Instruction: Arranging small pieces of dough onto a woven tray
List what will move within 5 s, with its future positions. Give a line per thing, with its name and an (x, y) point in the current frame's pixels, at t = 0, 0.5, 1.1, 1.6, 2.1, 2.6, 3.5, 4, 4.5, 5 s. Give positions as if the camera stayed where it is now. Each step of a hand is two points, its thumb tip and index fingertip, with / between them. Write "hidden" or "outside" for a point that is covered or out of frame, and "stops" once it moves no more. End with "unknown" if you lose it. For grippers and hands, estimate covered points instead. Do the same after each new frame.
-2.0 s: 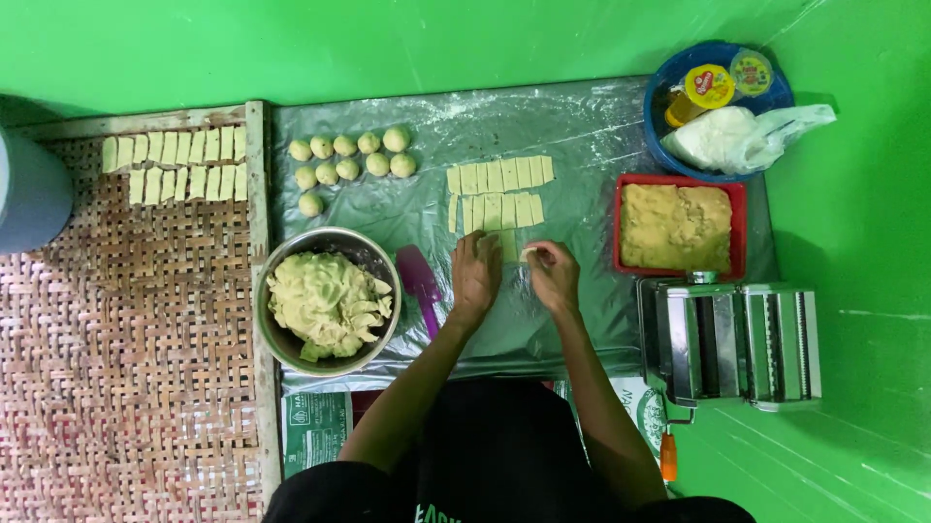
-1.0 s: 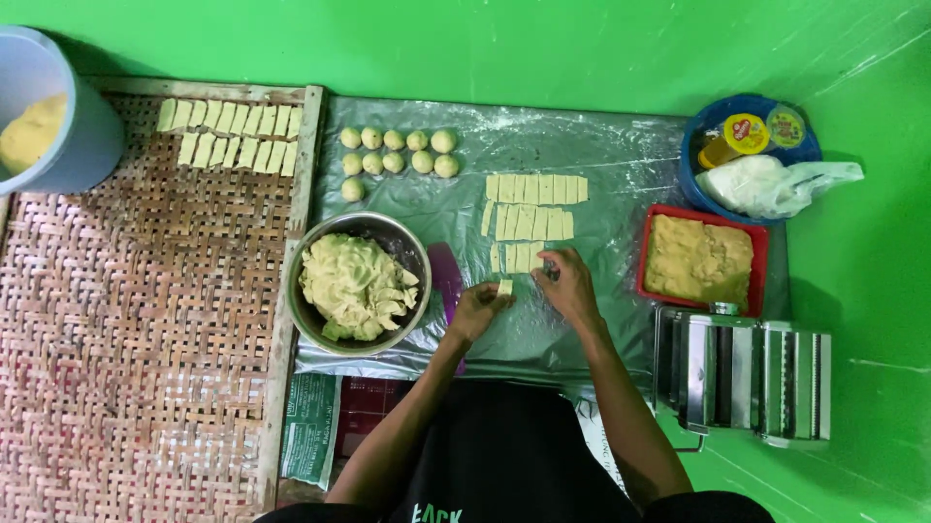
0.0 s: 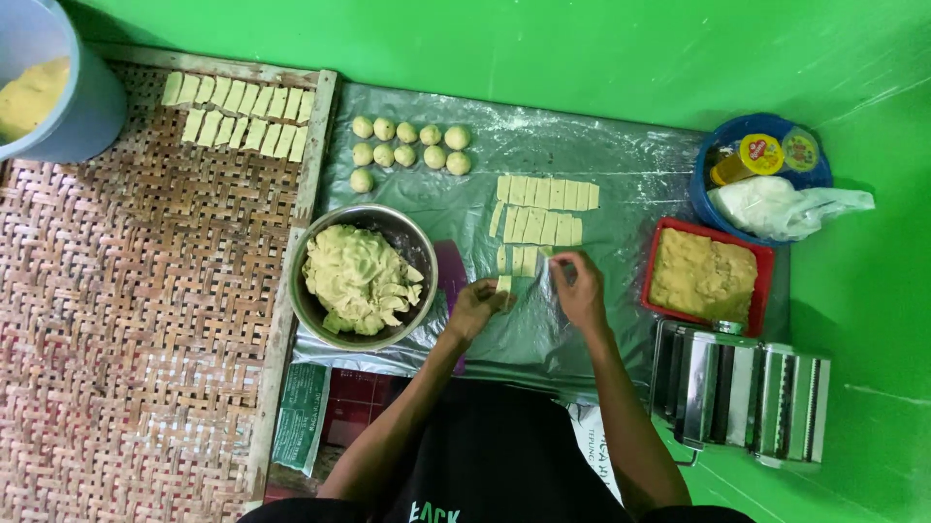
pale dough strip: (503, 285) (472, 302) hidden hidden hidden hidden (145, 145) (167, 141) (169, 138) (166, 129)
pale dough strip: (547, 253) (475, 277) (284, 250) (194, 171) (195, 126) (210, 133) (193, 134) (183, 134) stops
left hand: (510, 296)/(509, 286) (478, 281)/(488, 289) (286, 256)/(297, 274) (187, 187)/(197, 207) (186, 135)/(207, 152) (214, 142)/(226, 161) (148, 151)/(142, 130) (171, 155)/(174, 151) (173, 150)/(174, 153) (174, 192)/(174, 187)
right hand: (550, 261)/(553, 258) (485, 273)/(482, 271) (310, 244)/(307, 232) (213, 167)/(213, 159) (210, 121)/(202, 116) (213, 122)/(207, 118) (181, 144)/(179, 140) (193, 137)/(190, 131) (199, 129)/(197, 127) (253, 152)/(250, 147)

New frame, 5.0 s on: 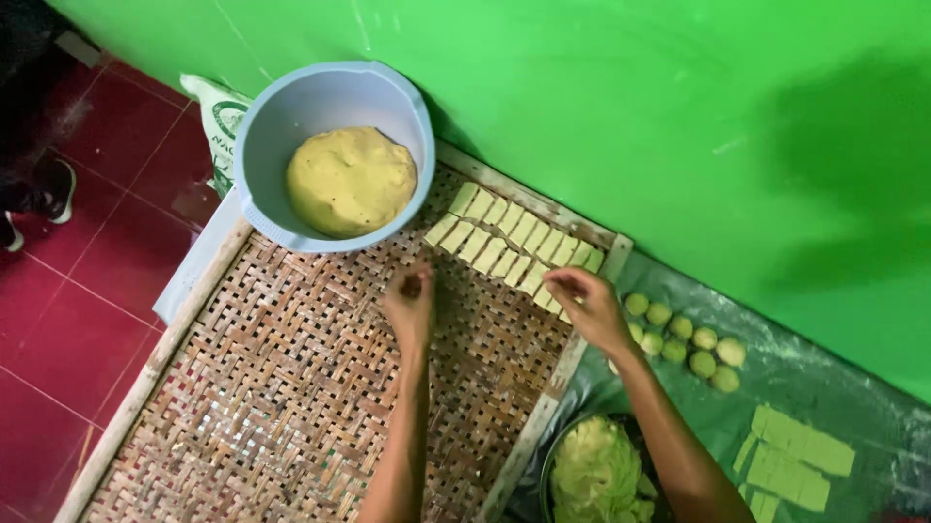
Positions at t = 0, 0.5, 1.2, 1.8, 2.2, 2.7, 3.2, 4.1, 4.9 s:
pale dough strip: (767, 485) (767, 485) (767, 485) (733, 455) (736, 458) (773, 497) outside outside outside
left hand: (430, 278)/(432, 272) (577, 447)/(584, 437) outside/(730, 522) (744, 507)/(733, 481) (729, 491)/(713, 465) (711, 458)/(697, 451) (736, 479)/(726, 472) (748, 489)/(739, 478) (774, 495)/(761, 482)
right hand: (548, 286)/(543, 277) (640, 421)/(633, 406) (749, 499)/(752, 488) (731, 450)/(735, 445) (731, 453)/(739, 444) (765, 497)/(761, 484) outside outside outside

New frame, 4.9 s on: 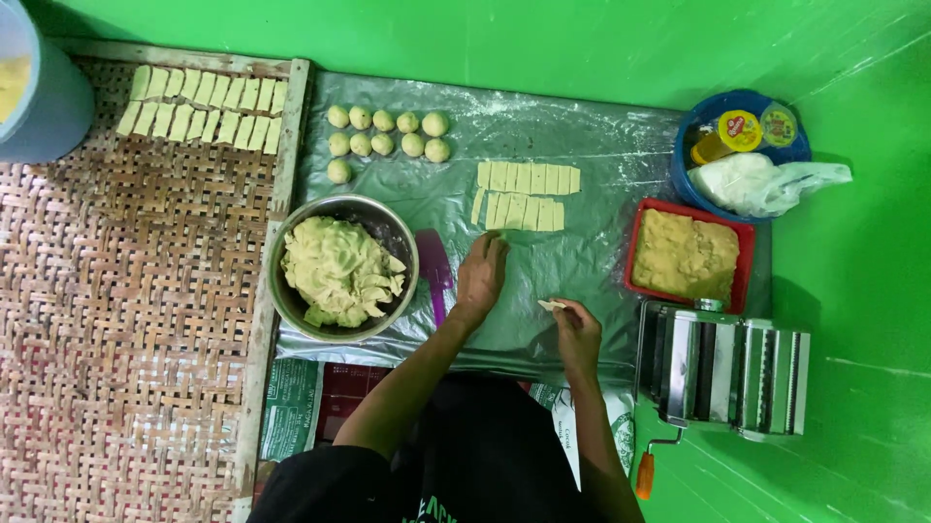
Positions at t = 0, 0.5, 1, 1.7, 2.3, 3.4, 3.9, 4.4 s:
pale dough strip: (551, 305) (489, 280) (298, 230) (283, 187) (277, 188) stops
pale dough strip: (499, 237) (447, 262) (307, 277) hidden hidden (272, 183) (264, 175) (267, 174)
left hand: (509, 248)/(503, 245) (433, 236)/(442, 242) (305, 253)/(311, 252) (287, 206)/(291, 208) (283, 211)/(289, 210) (283, 201)/(283, 201) (275, 192)/(279, 195) (278, 194)/(281, 195)
right hand: (553, 310)/(553, 299) (499, 275)/(499, 266) (309, 221)/(310, 213) (293, 179)/(289, 175) (286, 175)/(278, 170) (286, 182)/(283, 175) (281, 171)/(277, 165) (279, 164)/(276, 160)

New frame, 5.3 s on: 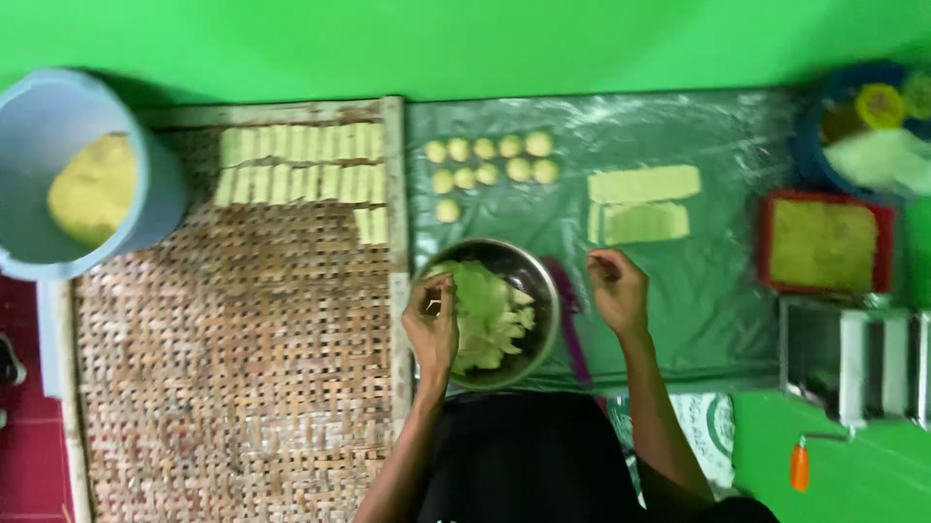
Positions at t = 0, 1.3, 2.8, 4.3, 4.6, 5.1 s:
pale dough strip: (681, 221) (661, 218) (621, 247) (333, 219) (338, 227) (338, 227)
narrow pale dough strip: hidden (578, 250) (526, 304) hidden hidden (298, 226)
left hand: (448, 283)/(451, 277) (602, 254)/(591, 245) (524, 284)/(526, 272) (326, 238)/(329, 239) (293, 251)/(297, 242) (298, 228)/(294, 228)
right hand: (590, 267)/(589, 257) (665, 215)/(666, 206) (645, 238)/(631, 229) (332, 209)/(327, 205) (338, 190)/(328, 187) (322, 219)/(324, 215)

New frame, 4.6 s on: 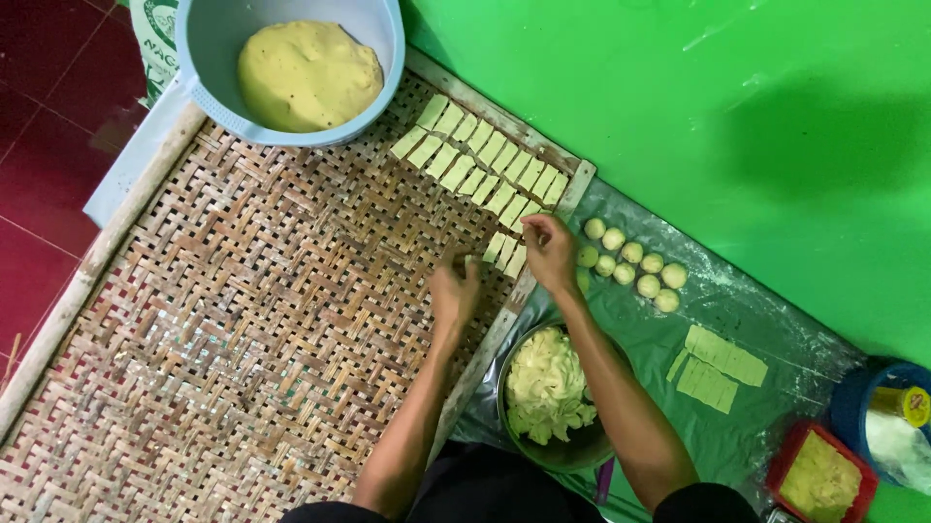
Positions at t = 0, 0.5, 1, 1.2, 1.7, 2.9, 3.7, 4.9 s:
pale dough strip: (726, 395) (726, 395) (726, 395) (726, 395) (726, 395) (726, 395) (726, 395) (696, 387)
left hand: (470, 262)/(469, 252) (483, 243)/(473, 237) (487, 247)/(475, 236) (485, 244)/(475, 231) (476, 248)/(464, 239) (481, 260)/(467, 250) (567, 367)/(572, 363) (664, 389)/(665, 370)
right hand: (525, 228)/(521, 222) (503, 246)/(502, 241) (500, 239)/(493, 232) (498, 233)/(494, 226) (497, 228)/(494, 221) (498, 222)/(498, 221) (645, 384)/(645, 374) (698, 380)/(702, 380)

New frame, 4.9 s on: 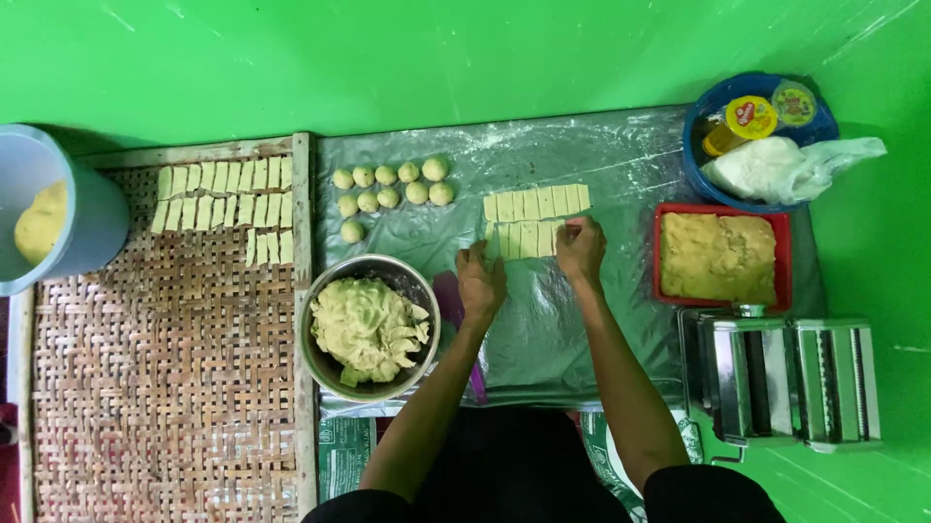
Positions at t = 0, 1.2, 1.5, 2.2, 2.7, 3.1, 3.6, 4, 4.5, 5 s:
pale dough strip: (559, 237) (460, 288) (389, 301) (254, 296) (257, 291) (258, 288) (239, 247) stops
left hand: (499, 261)/(487, 243) (463, 302)/(457, 293) (392, 313)/(394, 311) (258, 307)/(266, 303) (258, 302)/(268, 294) (249, 304)/(255, 295) (233, 267)/(240, 268) (238, 260)/(243, 260) (239, 263)/(241, 262) (237, 265)/(236, 264)
right hand: (561, 229)/(567, 226) (475, 283)/(473, 272) (394, 296)/(400, 284) (260, 279)/(265, 263) (264, 276)/(266, 270) (270, 271)/(272, 262) (242, 232)/(240, 226) stops

